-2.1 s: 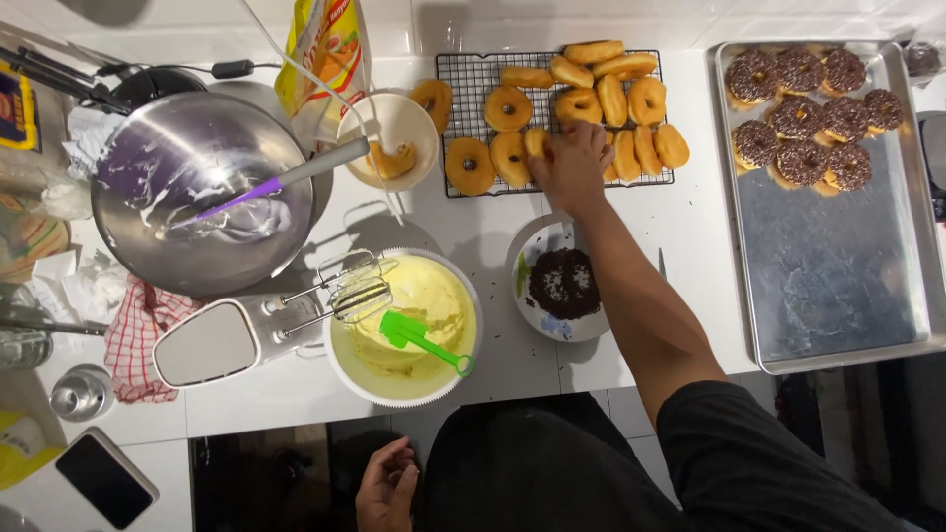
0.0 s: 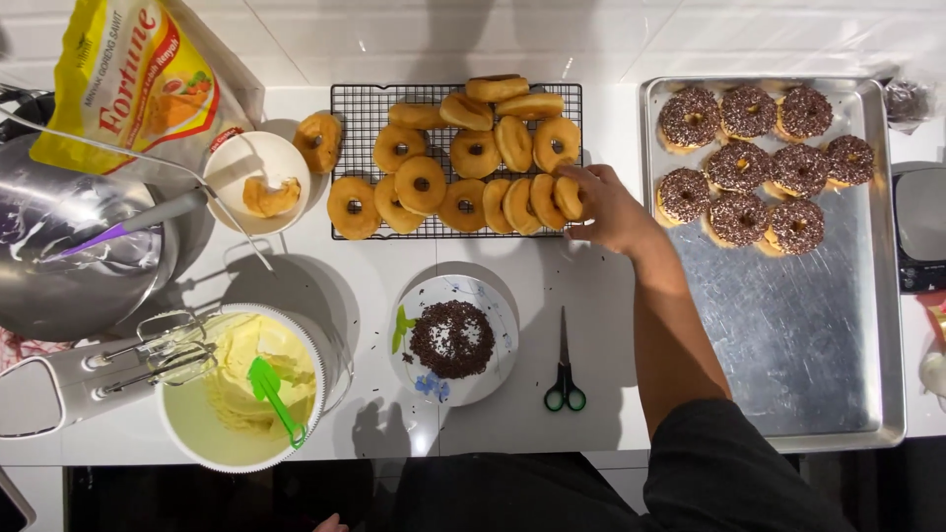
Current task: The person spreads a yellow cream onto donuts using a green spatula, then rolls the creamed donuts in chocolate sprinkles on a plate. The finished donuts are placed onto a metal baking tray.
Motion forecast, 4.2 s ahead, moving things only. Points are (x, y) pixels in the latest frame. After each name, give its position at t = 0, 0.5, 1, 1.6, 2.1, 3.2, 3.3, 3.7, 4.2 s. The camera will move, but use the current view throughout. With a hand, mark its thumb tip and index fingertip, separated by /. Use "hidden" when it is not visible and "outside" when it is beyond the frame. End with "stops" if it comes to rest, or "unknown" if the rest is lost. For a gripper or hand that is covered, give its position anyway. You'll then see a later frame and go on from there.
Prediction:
ring donut: (547, 201) (547, 201) (551, 203) (590, 209) (438, 408) (114, 480) (113, 472) (141, 442) (161, 411)
green spatula: (273, 396) (273, 396) (273, 396) (273, 396) (273, 396) (255, 380) (262, 387) (294, 396) (270, 446)
ring donut: (571, 197) (624, 211) (463, 168) stops
right hand: (570, 236)/(564, 171) (648, 203)/(604, 191) (561, 197)/(565, 183) (632, 207)/(593, 190) (446, 477)/(433, 443) (250, 407)/(250, 403) (251, 409)/(261, 415) (282, 422)/(292, 430) (262, 494)/(234, 473)

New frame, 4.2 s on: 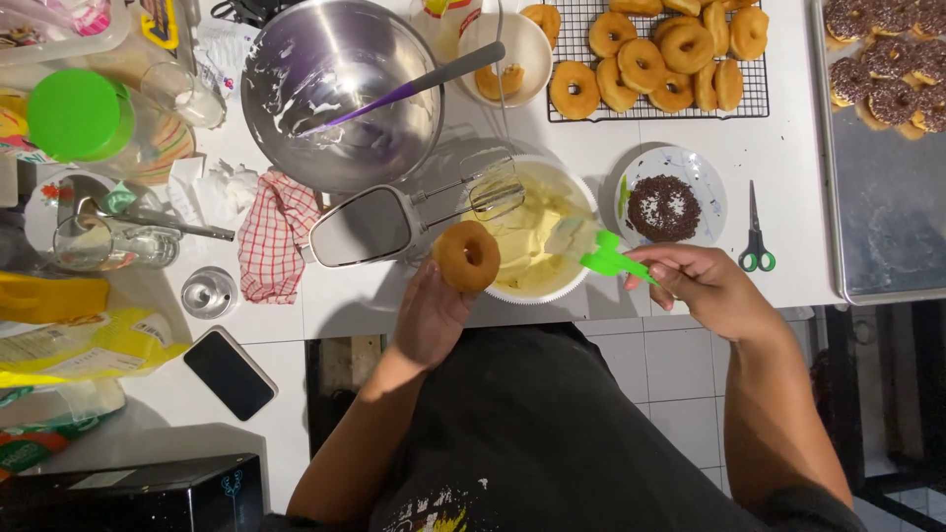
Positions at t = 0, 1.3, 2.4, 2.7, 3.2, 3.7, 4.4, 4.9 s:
ring donut: (467, 256) (545, 259) (558, 268) (559, 258) (568, 277) (576, 280) (570, 269) (532, 253)
green spatula: (609, 259) (603, 249) (700, 240) (670, 254) (663, 273) (649, 271) (667, 247) (679, 275)
left hand: (430, 266)/(455, 236) (494, 247)/(544, 231) (496, 239)/(560, 220) (533, 310)/(529, 220) (579, 336)/(524, 238) (535, 317)/(558, 242) (527, 306)/(551, 228) (482, 257)/(533, 210)
right hand: (657, 270)/(625, 257) (675, 266)/(645, 257) (768, 259)/(761, 256) (764, 277)/(740, 277) (730, 304)/(725, 299) (722, 290)/(725, 298) (720, 285)/(722, 263) (715, 299)/(710, 280)

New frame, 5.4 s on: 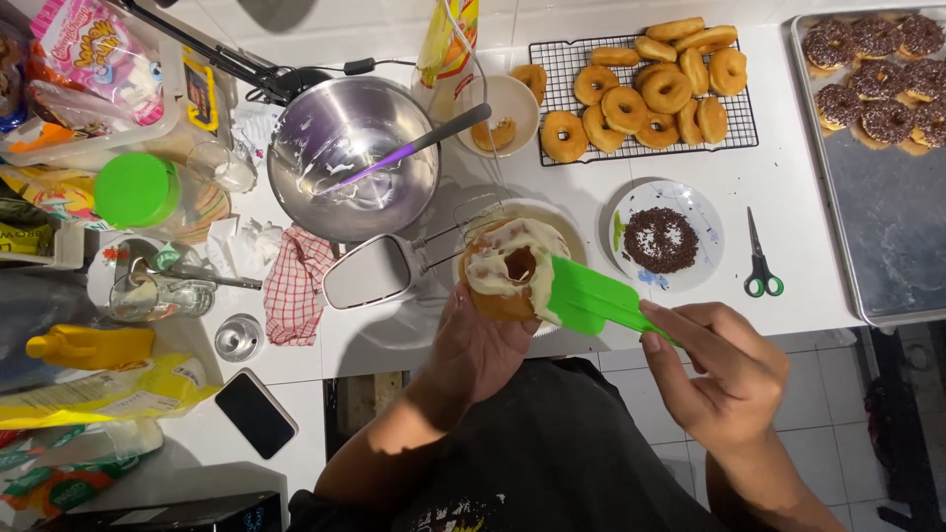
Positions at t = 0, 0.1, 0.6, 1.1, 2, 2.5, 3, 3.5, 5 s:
ring donut: (513, 270) (505, 268) (513, 267) (517, 279) (511, 271) (488, 298) (475, 285) (497, 298) (499, 301)
green spatula: (609, 304) (638, 311) (606, 330) (673, 299) (610, 312) (597, 303) (584, 293) (570, 282) (580, 335)
left hand: (465, 290)/(503, 238) (459, 298)/(497, 233) (506, 331)/(483, 254) (489, 348)/(483, 236) (520, 332)/(482, 243) (487, 327)/(467, 262) (451, 315)/(473, 265) (463, 328)/(489, 264) (447, 312)/(507, 273)
right hand: (659, 331)/(659, 307) (681, 333)/(683, 314) (650, 342)/(654, 347) (697, 344)/(700, 330) (627, 355)/(621, 341) unknown

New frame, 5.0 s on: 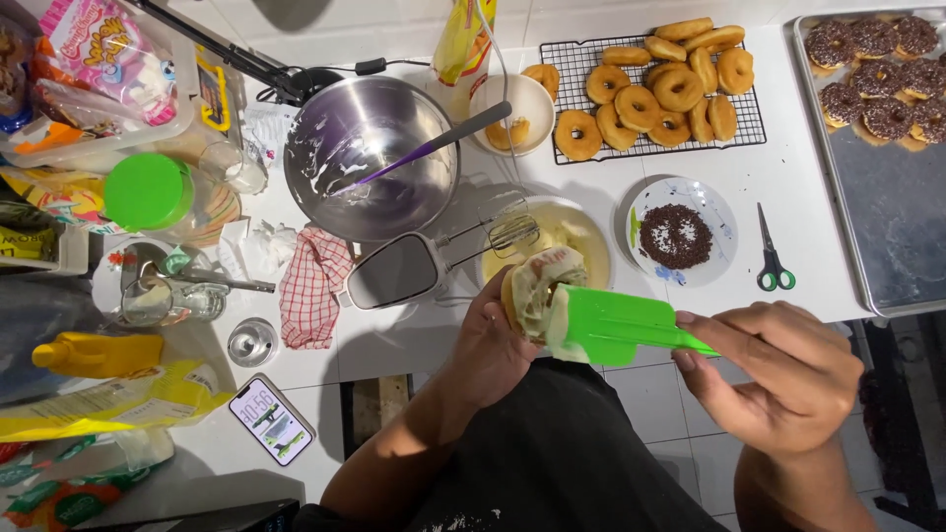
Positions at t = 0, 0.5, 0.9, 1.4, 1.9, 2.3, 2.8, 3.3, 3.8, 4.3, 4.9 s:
ring donut: (542, 294) (537, 294) (535, 285) (519, 278) (531, 291) (527, 299) (528, 314) (523, 341) (468, 325) (474, 327) (719, 269)
green spatula: (633, 325) (623, 284) (627, 271) (649, 292) (646, 314) (643, 304) (624, 303) (617, 305) (599, 280) (550, 277) (550, 277)
left hand: (493, 306)/(547, 267) (499, 326)/(516, 272) (504, 327)/(504, 257) (478, 312)/(498, 253) (484, 322)/(518, 270) (484, 328)/(512, 285) (474, 311)/(530, 274) (465, 317)/(557, 296) (429, 334)/(486, 311) (440, 339)/(468, 292) (702, 275)/(701, 249)
right hand: (671, 346)/(678, 325) (664, 304)/(671, 283) (657, 301)/(653, 280) (681, 325)/(691, 303) (676, 343)/(690, 316) (670, 338)/(680, 313) (657, 324)/(654, 307) (656, 326)/(654, 304) (627, 303)/(630, 289) (725, 260)/(720, 260) (744, 243)/(744, 243)

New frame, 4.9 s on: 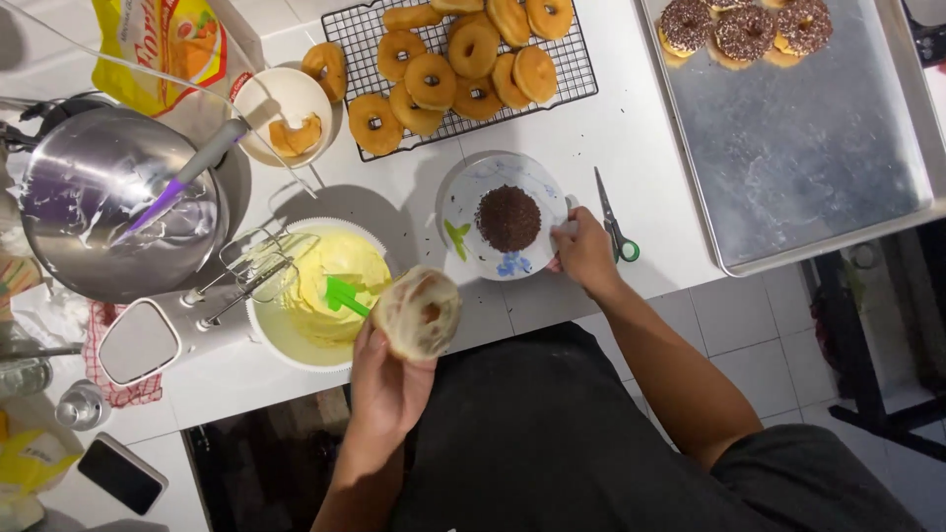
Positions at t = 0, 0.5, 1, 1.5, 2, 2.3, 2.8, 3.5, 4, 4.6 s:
ring donut: (418, 313) (510, 214) (499, 217) (509, 216) (505, 210) (502, 234) (491, 235) (515, 226) (495, 248) (430, 252)
left hand: (381, 332)/(405, 290) (527, 229)/(500, 195) (454, 314)/(440, 295) (421, 355)/(406, 340) (420, 355)/(407, 339) (420, 356)/(407, 342) (419, 357)/(406, 342) (474, 258)/(479, 233) (465, 266)/(478, 250) (418, 273)/(421, 268)
right hand: (557, 226)/(563, 223) (653, 235)/(675, 213) (511, 241)/(489, 200) (500, 246)/(499, 202) (498, 236)/(496, 192) (503, 256)/(492, 214) (492, 259)/(481, 215) (548, 205)/(512, 212) (523, 221)/(500, 216) (478, 246)/(467, 223)

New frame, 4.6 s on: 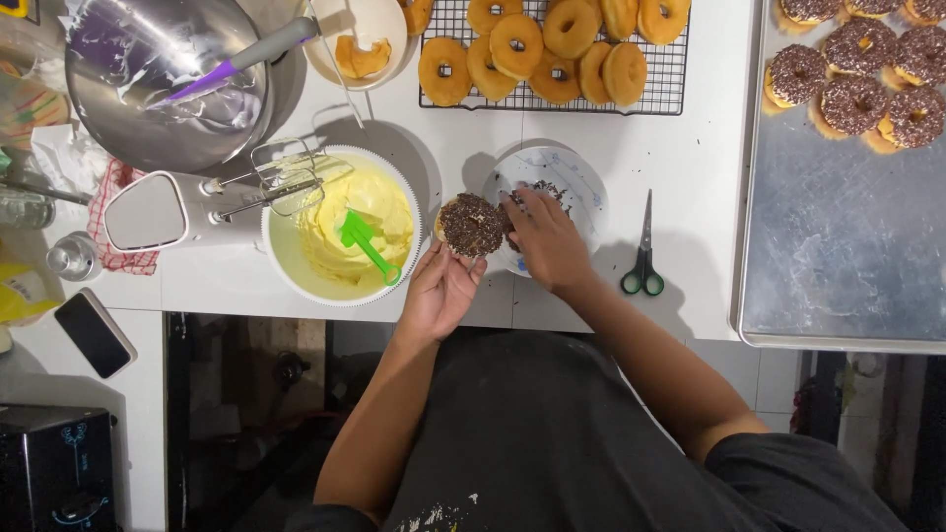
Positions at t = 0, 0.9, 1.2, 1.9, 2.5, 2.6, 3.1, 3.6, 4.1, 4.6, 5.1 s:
ring donut: (469, 226) (494, 209) (523, 208) (541, 229) (526, 214) (519, 207) (540, 227) (545, 229) (635, 232) outside outside
left hand: (449, 243)/(453, 239) (479, 228)/(477, 227) (506, 227)/(504, 233) (525, 239)/(531, 232) (521, 232)/(523, 218) (517, 227)/(522, 218) (508, 233)/(524, 219) (513, 234)/(520, 202) (540, 248)/(541, 222) (524, 263)/(507, 246) (480, 289)/(470, 283)
right hand: (512, 235)/(509, 207) (546, 233)/(542, 226) (544, 219)/(526, 215) (558, 200)/(543, 196) (591, 205)/(594, 190) (595, 209)/(596, 193) (589, 209)/(567, 205) (587, 234)/(577, 208) (673, 250)/(663, 225) outside outside

